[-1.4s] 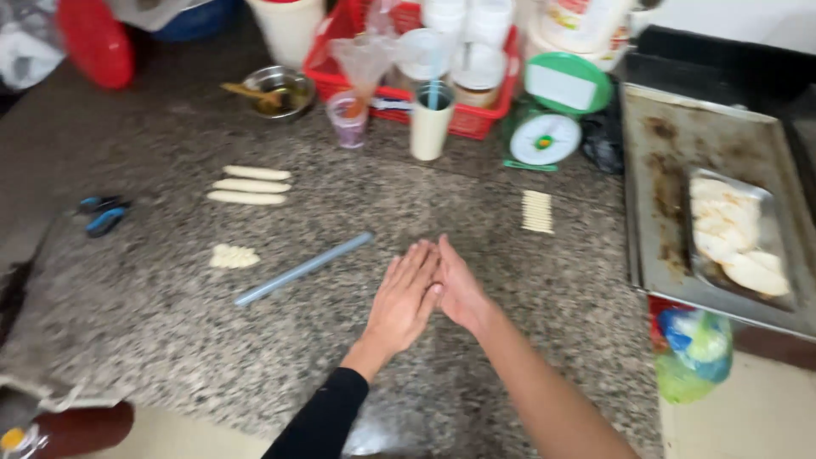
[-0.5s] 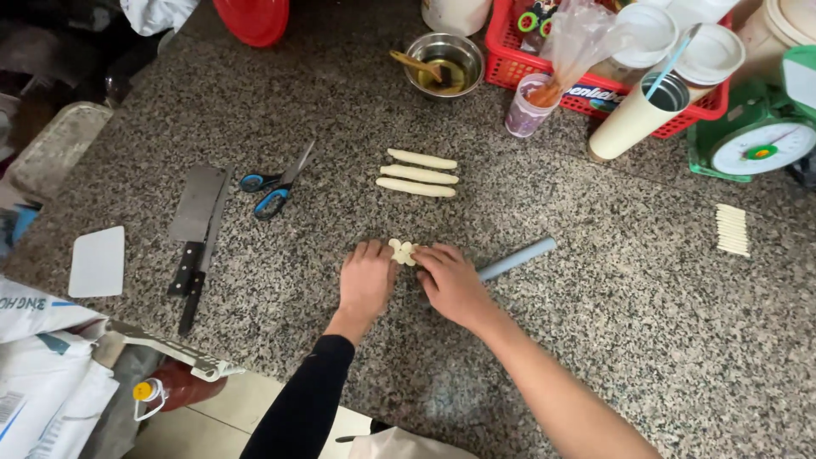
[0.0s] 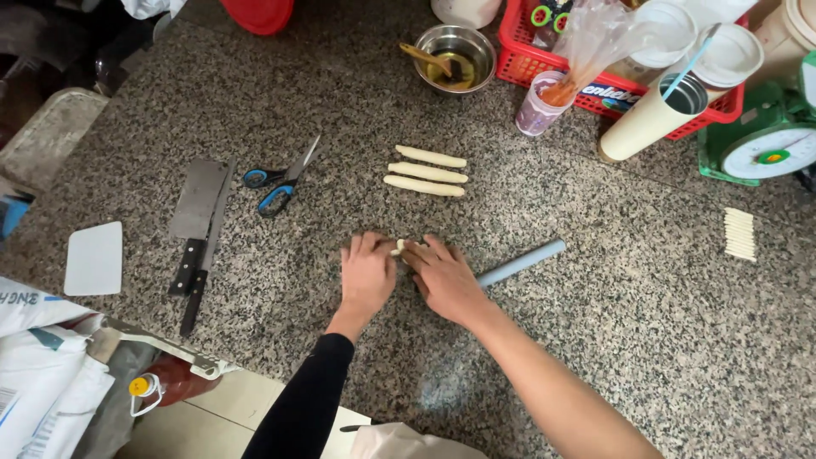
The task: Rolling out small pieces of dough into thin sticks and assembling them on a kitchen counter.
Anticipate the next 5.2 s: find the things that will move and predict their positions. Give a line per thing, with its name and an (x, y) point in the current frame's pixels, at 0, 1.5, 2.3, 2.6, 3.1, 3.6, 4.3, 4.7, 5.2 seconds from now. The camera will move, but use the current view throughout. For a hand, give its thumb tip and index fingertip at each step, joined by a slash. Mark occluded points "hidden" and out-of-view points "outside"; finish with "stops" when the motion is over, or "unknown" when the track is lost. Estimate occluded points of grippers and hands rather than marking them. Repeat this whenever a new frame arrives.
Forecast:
small piece of dough: hidden (518, 286) (529, 292) (529, 293) (544, 295) (535, 296) stops
left hand: (389, 259)/(393, 247) (513, 291)/(513, 285) (530, 298)/(526, 300) (529, 300)/(527, 296) (535, 306)/(545, 292) (519, 316)/(527, 298) (528, 322)/(530, 293) (528, 323)/(532, 290) (527, 330)/(532, 296)
right hand: (417, 278)/(404, 252) (533, 289)/(533, 263) (528, 300)/(526, 286) (533, 297)/(533, 287) (549, 300)/(550, 290) (549, 319)/(541, 300) (539, 318)/(541, 301) (539, 324)/(542, 293) (540, 332)/(538, 302)

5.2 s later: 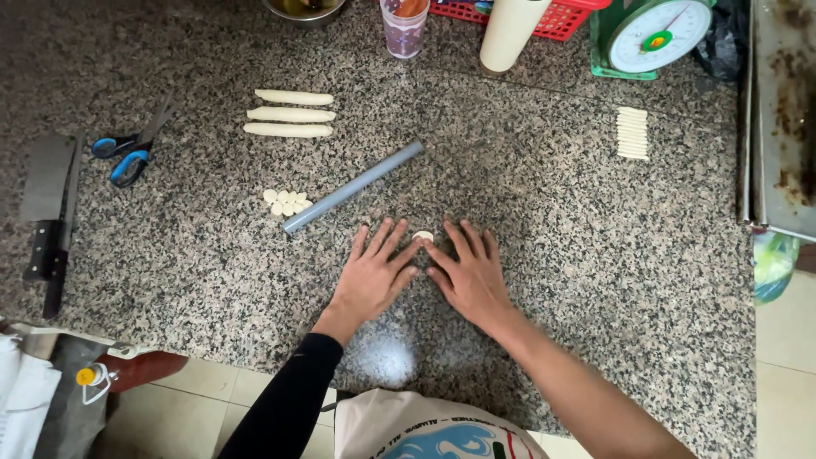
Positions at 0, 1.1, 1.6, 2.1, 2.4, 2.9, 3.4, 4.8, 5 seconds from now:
gray-blue rolling pin: (354, 187) (416, 223) (422, 196) (429, 212) (422, 214) (409, 211) (412, 225) (363, 201) (363, 201)
left hand: (414, 271)/(419, 236) (406, 249)/(409, 215) (410, 216)/(399, 181) (409, 209)/(404, 168) (396, 240)/(405, 213) (404, 209)/(401, 181) (404, 243)/(400, 211) (422, 253)/(423, 222) (419, 261)/(421, 228)
right hand: (431, 271)/(426, 241) (447, 243)/(451, 213) (441, 210)/(448, 182) (448, 191)/(455, 167) (442, 237)/(451, 222) (443, 204)/(454, 181) (444, 234)/(449, 208) (435, 254)/(435, 226) (433, 259)/(434, 230)

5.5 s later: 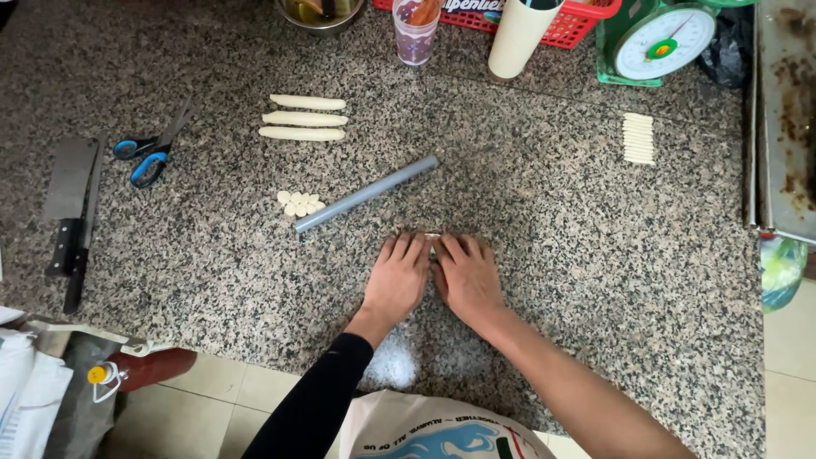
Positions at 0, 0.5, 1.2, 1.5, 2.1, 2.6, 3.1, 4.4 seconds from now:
small piece of dough: (432, 238) (435, 238) (434, 242) (436, 241) (435, 243) (438, 245) hidden (450, 259)
left hand: (426, 268)/(425, 238) (427, 270)/(427, 241) (431, 274)/(427, 245) (430, 272)/(428, 241) (430, 277)/(426, 246) (429, 279)/(427, 247) (428, 278)/(426, 251) (449, 296)/(446, 263)
right hand: (436, 268)/(439, 244) (440, 270)/(441, 246) (438, 275)/(439, 246) (440, 274)/(442, 247) (439, 276)/(441, 249) (441, 277)/(442, 252) (443, 276)/(441, 251) (453, 295)/(450, 265)

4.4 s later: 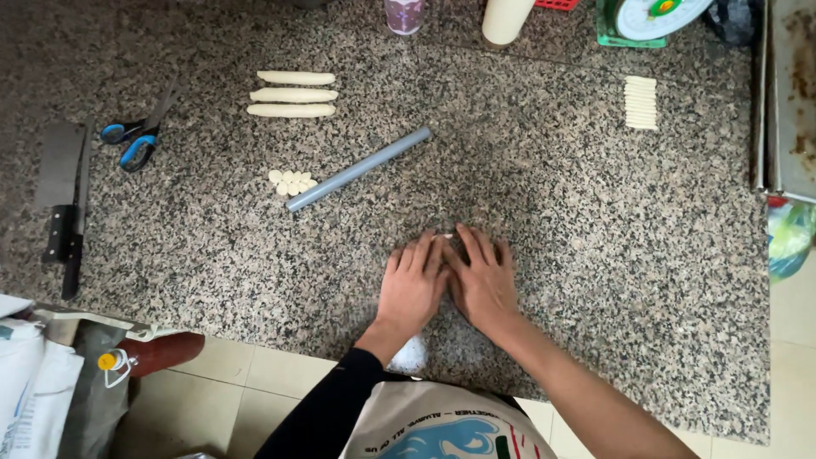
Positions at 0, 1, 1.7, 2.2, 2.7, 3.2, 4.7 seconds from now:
left hand: (445, 273)/(441, 239) (425, 271)/(425, 234) (435, 265)/(430, 229) (434, 271)/(430, 234) (437, 268)/(434, 230) (429, 263)/(429, 226) (443, 244)/(436, 209)
right hand: (449, 272)/(445, 242) (453, 269)/(448, 232) (449, 260)/(447, 224) (449, 275)/(449, 239) (450, 267)/(449, 231) (455, 269)/(453, 234) (453, 245)/(454, 213)

